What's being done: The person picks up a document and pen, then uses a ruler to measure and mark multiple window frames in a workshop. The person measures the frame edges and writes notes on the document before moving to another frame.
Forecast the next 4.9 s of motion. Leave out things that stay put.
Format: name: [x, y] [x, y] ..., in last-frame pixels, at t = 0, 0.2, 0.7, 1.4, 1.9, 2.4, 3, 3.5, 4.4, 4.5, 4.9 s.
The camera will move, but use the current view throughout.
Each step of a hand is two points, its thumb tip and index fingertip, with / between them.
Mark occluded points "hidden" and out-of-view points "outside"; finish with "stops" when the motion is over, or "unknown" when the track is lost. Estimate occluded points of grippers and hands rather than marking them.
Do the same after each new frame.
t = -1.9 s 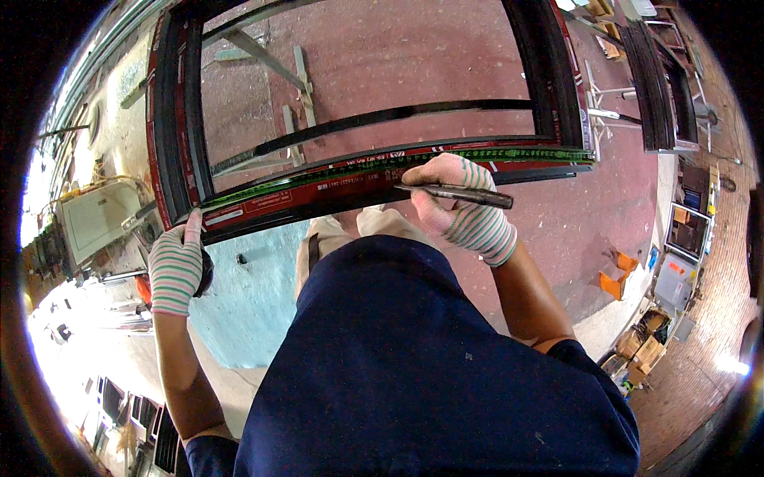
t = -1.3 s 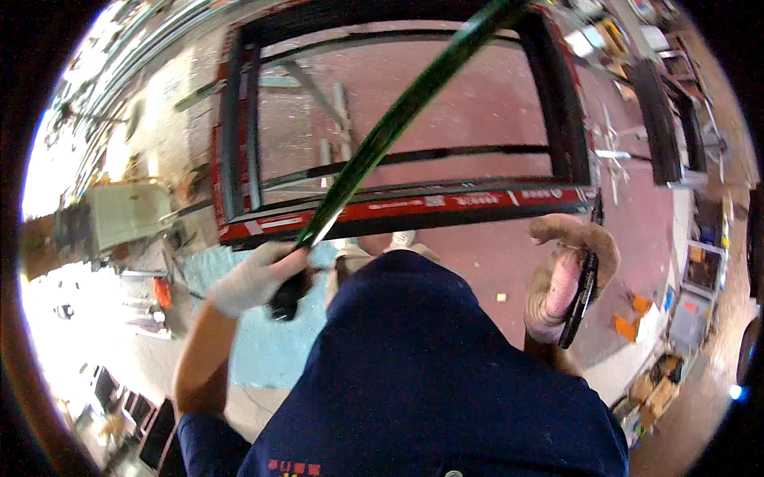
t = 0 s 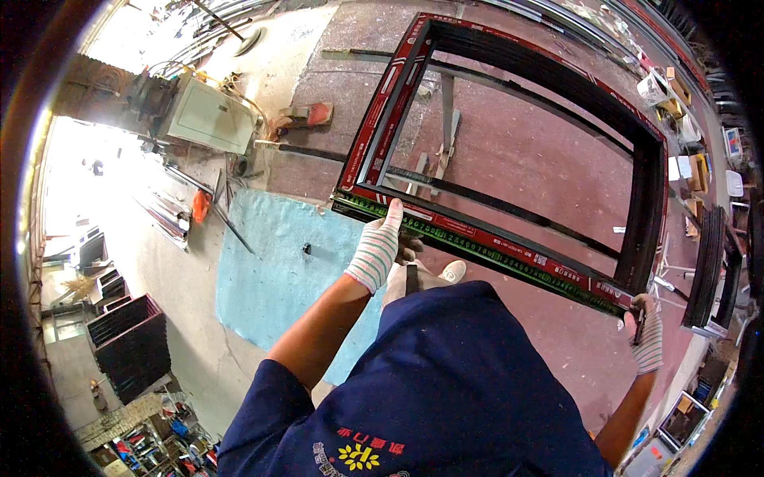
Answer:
green-bladed tape measure: [477, 249] [503, 256] [511, 263] [510, 266] [489, 250] [521, 153] [584, 279] [577, 271] [436, 217] stops
black marker pen: [639, 324] [635, 321] [621, 324] [627, 330] [627, 340] [569, 317] [553, 291] [550, 273] [631, 356] [629, 366] [542, 339]
left hand: [394, 198]/[413, 228] [393, 196]/[405, 229] [391, 191]/[393, 225] [383, 190]/[390, 222] [423, 195]/[433, 215] [517, 242]/[520, 264] [417, 261]/[382, 273] [414, 217]/[381, 218] [321, 181]/[304, 182] stops
right hand: [630, 314]/[638, 303] [627, 307]/[635, 300] [614, 309]/[626, 304] [618, 316]/[631, 310] [616, 321]/[626, 319] [547, 296]/[566, 280] [539, 279]/[557, 273] [537, 264]/[553, 257] [614, 389]/[612, 322] [584, 252]/[615, 240] [471, 271]/[467, 237]

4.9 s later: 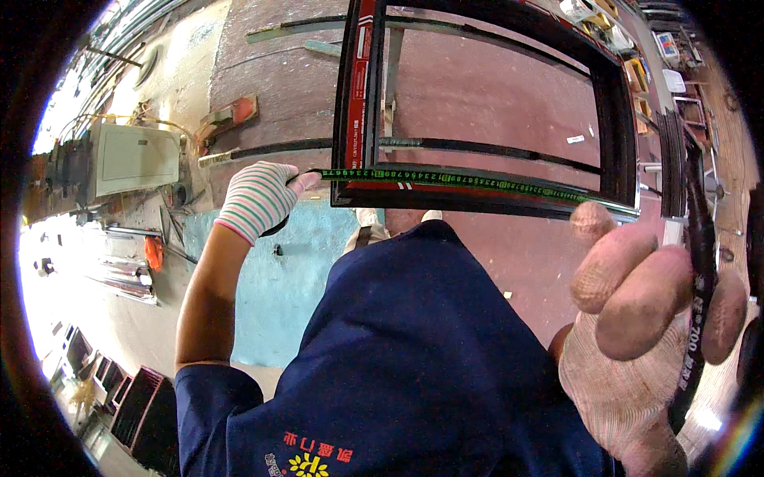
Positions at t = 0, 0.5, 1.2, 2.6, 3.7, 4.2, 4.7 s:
green-bladed tape measure: [448, 179] [455, 177] [444, 176] [439, 177] [438, 179] [452, 179] [524, 183]
black marker pen: [700, 286] [699, 279] [485, 212] [489, 197] [489, 196] [477, 204] [483, 191]
left hand: [313, 175]/[288, 180] [315, 174]/[289, 179] [315, 175]/[288, 184] [310, 185]/[286, 180] [303, 201]/[305, 175] [325, 199]/[330, 173] [338, 173]/[316, 178]
right hand: [612, 245]/[631, 225] [641, 356]/[656, 297] [459, 195]/[477, 182] [476, 176]/[485, 170] [475, 177]/[483, 169] [461, 181]/[474, 174] [467, 178]/[479, 172]

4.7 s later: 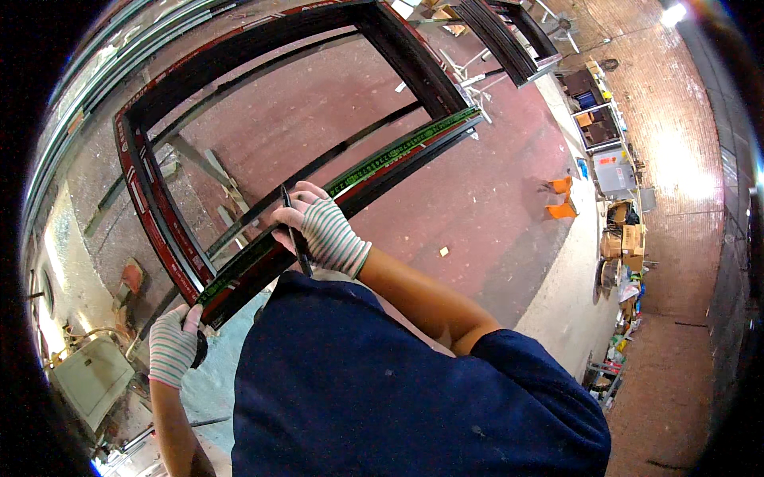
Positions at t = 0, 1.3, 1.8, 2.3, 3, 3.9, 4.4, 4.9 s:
green-bladed tape measure: [332, 190] [326, 193] [326, 192] [327, 191] [334, 207] [252, 275] [321, 245] [331, 218]
black marker pen: [296, 233] [405, 172] [406, 173] [405, 174] [476, 162] [401, 222] [497, 139] [492, 124]
left hand: [196, 308]/[190, 319] [176, 313]/[172, 317] [176, 311]/[173, 315] [176, 311]/[174, 315] [191, 349]/[196, 358] [82, 327]/[98, 298] [198, 321]/[220, 306] [241, 266]/[261, 264]
right hand: [277, 233]/[279, 222] [377, 178]/[374, 169] [375, 179]/[373, 169] [377, 182]/[374, 173] [457, 142]/[449, 125] [388, 249]/[371, 211] [482, 138]/[480, 131] [477, 125]/[473, 117]

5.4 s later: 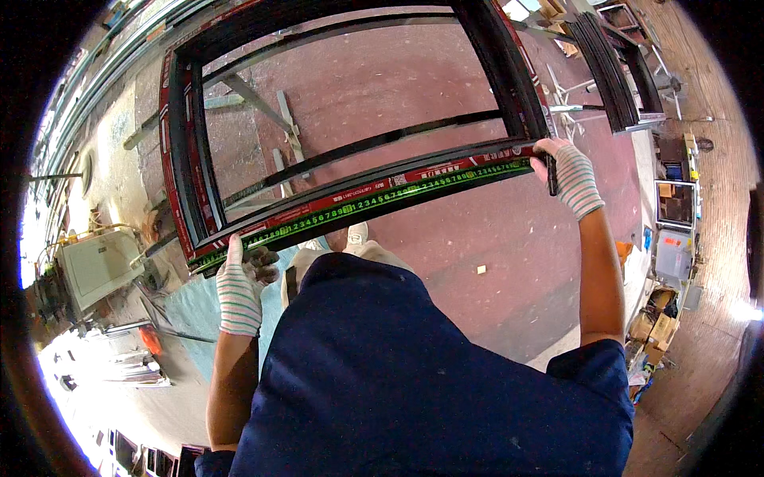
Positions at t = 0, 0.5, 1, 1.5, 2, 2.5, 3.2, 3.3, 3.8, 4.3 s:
green-bladed tape measure: [370, 203] [370, 206] [247, 200] [193, 225] [189, 206] [187, 196] [168, 202] [215, 203] [433, 206] [392, 216]
black marker pen: [552, 173] [560, 181] [405, 226] [432, 184] [410, 143] [403, 136] [423, 150] [401, 191] [403, 265] [473, 214]
black window frame with red film: [352, 110] [352, 110] [352, 110] [354, 91] [348, 69] [346, 68] stops
left hand: [232, 234]/[258, 248] [214, 243]/[237, 247] [228, 188]/[268, 175] [210, 223]/[238, 222] [195, 198]/[217, 209] [193, 189]/[213, 199] [220, 228]/[241, 233] [254, 243]/[269, 243] [351, 249]/[356, 242] [278, 261]/[269, 269]
right hand: [536, 160]/[541, 149] [540, 167]/[545, 154] [367, 226]/[376, 194] [409, 200]/[421, 165] [388, 168]/[403, 129] [383, 160]/[396, 117] [390, 153]/[407, 124] [357, 187]/[373, 165] [358, 227]/[353, 227] [461, 189]/[455, 193]

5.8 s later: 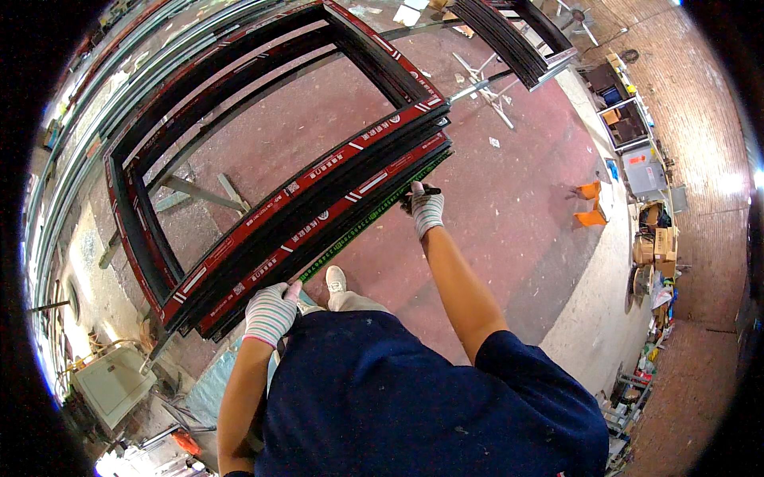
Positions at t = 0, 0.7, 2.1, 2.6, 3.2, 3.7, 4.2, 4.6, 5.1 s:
green-bladed tape measure: [358, 228] [319, 271] [341, 297] [354, 265] [322, 243] [319, 242] [290, 270] [283, 268] [276, 273]
black marker pen: [424, 193] [432, 218] [428, 242] [434, 214] [382, 209] [375, 205] [429, 257] [427, 253] [436, 229]
left hand: [297, 282]/[285, 288] [254, 333]/[251, 335] [226, 377]/[226, 391] [233, 390]/[232, 386] [229, 337]/[229, 351] [220, 331]/[218, 344] [203, 344]/[203, 353] [199, 340]/[200, 352] [198, 340]/[199, 350]
right hand: [415, 183]/[411, 188] [424, 207]/[416, 210] [429, 224]/[421, 224] [428, 193]/[416, 198] [363, 196]/[368, 205] [358, 192]/[357, 208] [415, 240]/[417, 255] [412, 240]/[417, 252] [423, 228]/[427, 225]

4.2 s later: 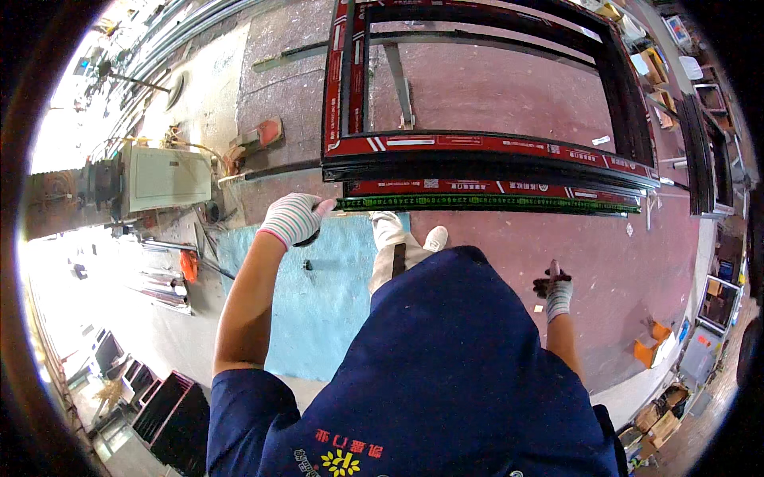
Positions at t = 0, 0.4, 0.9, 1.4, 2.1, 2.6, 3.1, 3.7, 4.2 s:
green-bladed tape measure: [472, 203] [471, 197] [465, 196] [464, 197] [508, 194] [511, 196] [503, 192] [514, 195] [505, 193]
black marker pen: [554, 279] [555, 274] [573, 262] [586, 254] [599, 219] [599, 217] [595, 210] [599, 213] [606, 216]
left hand: [331, 202]/[317, 210] [331, 196]/[314, 207] [331, 195]/[317, 204] [329, 194]/[311, 205] [300, 203]/[283, 216] [311, 208]/[300, 219] [305, 200]/[294, 203] [311, 193]/[302, 198] [316, 189]/[305, 196]
right hand: [556, 257]/[546, 270] [553, 256]/[548, 267] [566, 253]/[569, 253] [590, 243]/[589, 239] [603, 203]/[601, 210] [597, 201]/[603, 207] [589, 201]/[599, 201] [593, 206]/[605, 206] [602, 208]/[610, 208]

